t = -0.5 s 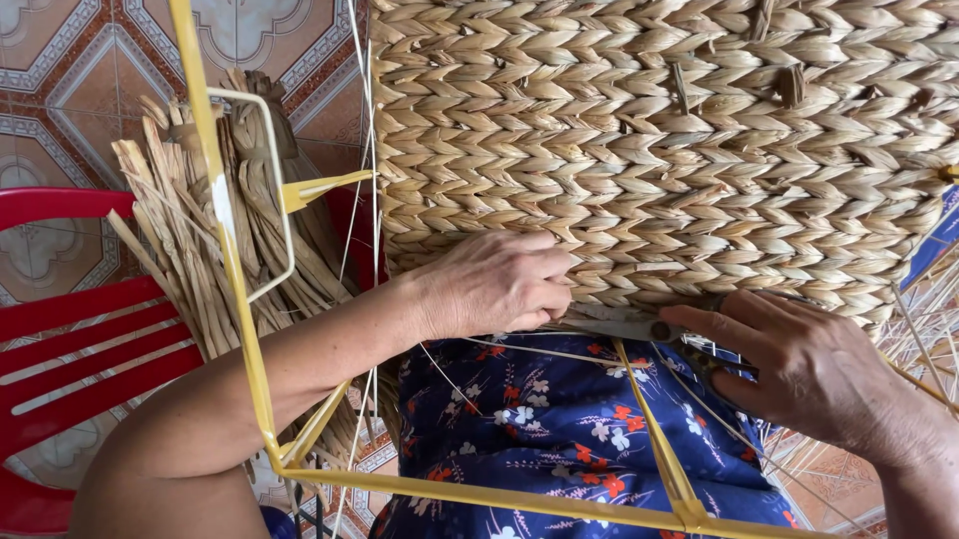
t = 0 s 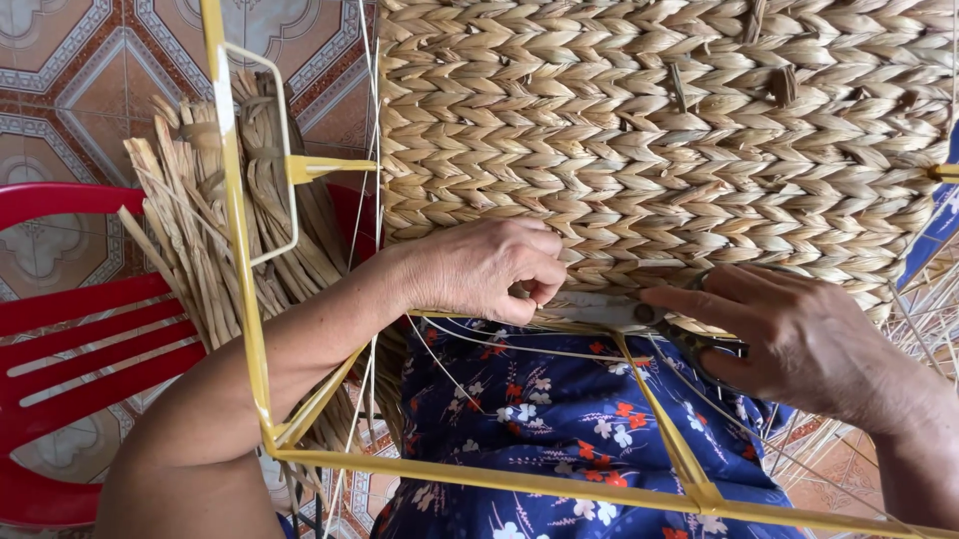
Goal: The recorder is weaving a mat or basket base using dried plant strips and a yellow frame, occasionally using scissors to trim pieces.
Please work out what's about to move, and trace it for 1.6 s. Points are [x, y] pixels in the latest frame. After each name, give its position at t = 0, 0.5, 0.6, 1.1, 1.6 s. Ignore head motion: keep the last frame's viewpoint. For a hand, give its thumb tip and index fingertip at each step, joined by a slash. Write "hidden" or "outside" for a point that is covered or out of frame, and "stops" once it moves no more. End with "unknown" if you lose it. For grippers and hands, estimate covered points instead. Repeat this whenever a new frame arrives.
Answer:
metal scissors: [644, 314] [613, 322] [620, 332] [674, 331] [654, 335]
left hand: [528, 308]/[523, 302] [532, 305]/[523, 299] [535, 293]/[525, 291] [531, 305]/[526, 307] [550, 314]/[536, 311]
right hand: [697, 359]/[645, 286] [662, 374]/[604, 302] [673, 380]/[619, 316] [729, 382]/[678, 306] [710, 383]/[650, 310]

